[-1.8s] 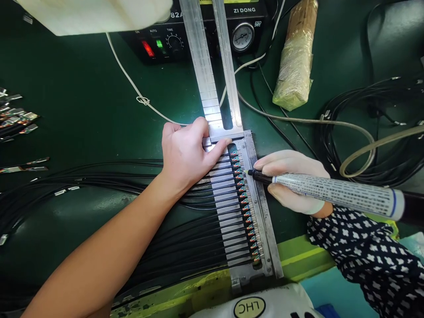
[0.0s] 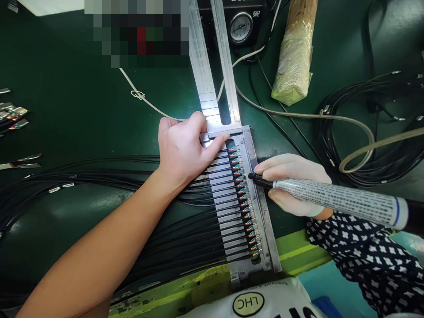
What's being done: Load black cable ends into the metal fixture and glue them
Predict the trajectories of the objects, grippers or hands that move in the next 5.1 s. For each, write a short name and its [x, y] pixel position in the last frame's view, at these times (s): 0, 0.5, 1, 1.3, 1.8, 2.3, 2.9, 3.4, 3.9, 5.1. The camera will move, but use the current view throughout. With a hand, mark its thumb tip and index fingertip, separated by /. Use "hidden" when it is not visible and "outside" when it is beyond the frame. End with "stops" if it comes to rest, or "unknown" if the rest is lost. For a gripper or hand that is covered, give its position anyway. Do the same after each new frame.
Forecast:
glue dispenser syringe: [346, 202] [362, 216] [347, 213] [350, 215] [349, 213] [349, 215] [350, 227] [354, 229] [352, 225] [355, 228]
right hand: [264, 194]/[265, 180] [270, 206]/[274, 188] [266, 206]/[265, 189] [266, 207]/[267, 190] [267, 206]/[267, 189] [267, 207]/[267, 188] [269, 216]/[268, 196] [270, 221]/[271, 203] [268, 216]/[270, 198] [269, 217]/[270, 200]

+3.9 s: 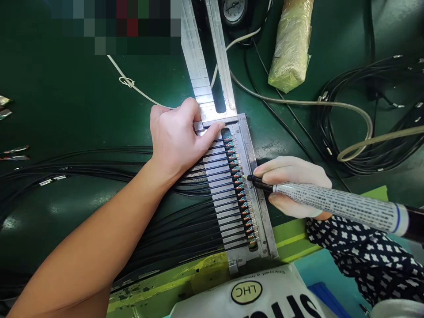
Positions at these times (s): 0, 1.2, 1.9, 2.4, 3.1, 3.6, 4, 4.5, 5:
glue dispenser syringe: [346, 206] [350, 209] [346, 224] [352, 226] [349, 222] [360, 236] [349, 236] [350, 235] [354, 237]
right hand: [263, 203]/[265, 184] [264, 203]/[265, 186] [263, 213]/[264, 196] [266, 218]/[267, 200] [265, 214]/[266, 196] [271, 221]/[271, 202] [266, 223]/[267, 207] [267, 223]/[269, 205] [270, 225]/[270, 208]

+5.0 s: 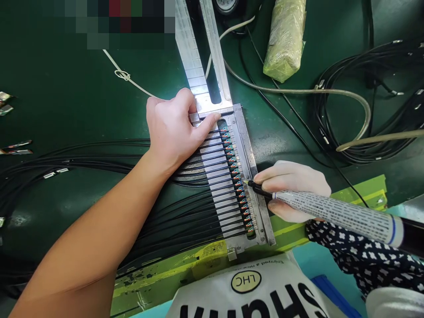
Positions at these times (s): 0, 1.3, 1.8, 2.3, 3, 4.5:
glue dispenser syringe: [343, 215] [409, 183] [375, 281] [369, 294] [358, 265] outside
black cable with metal connector: hidden hidden [209, 222] [214, 244] [227, 241] [200, 130]
left hand: [215, 114]/[198, 117] [207, 197]/[209, 193] [197, 229]/[206, 225] [217, 245]/[230, 246] [219, 243]/[242, 248] [228, 116]/[229, 100]
right hand: [264, 209]/[264, 193] [360, 177]/[332, 150] [268, 244]/[291, 234] [258, 242]/[283, 241] [259, 232]/[279, 225] [354, 176]/[372, 152]

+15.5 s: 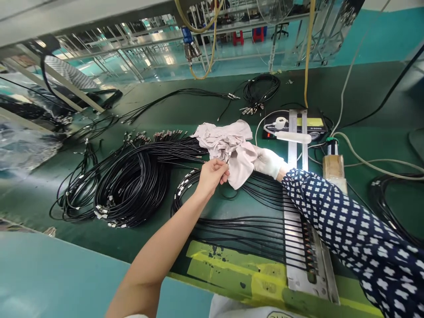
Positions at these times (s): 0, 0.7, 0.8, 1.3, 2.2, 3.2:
right hand: [248, 152]/[240, 148] [234, 161]/[239, 163] [235, 162]/[239, 163] [233, 161]/[239, 162] [237, 160]/[238, 161] [238, 156]/[244, 160]

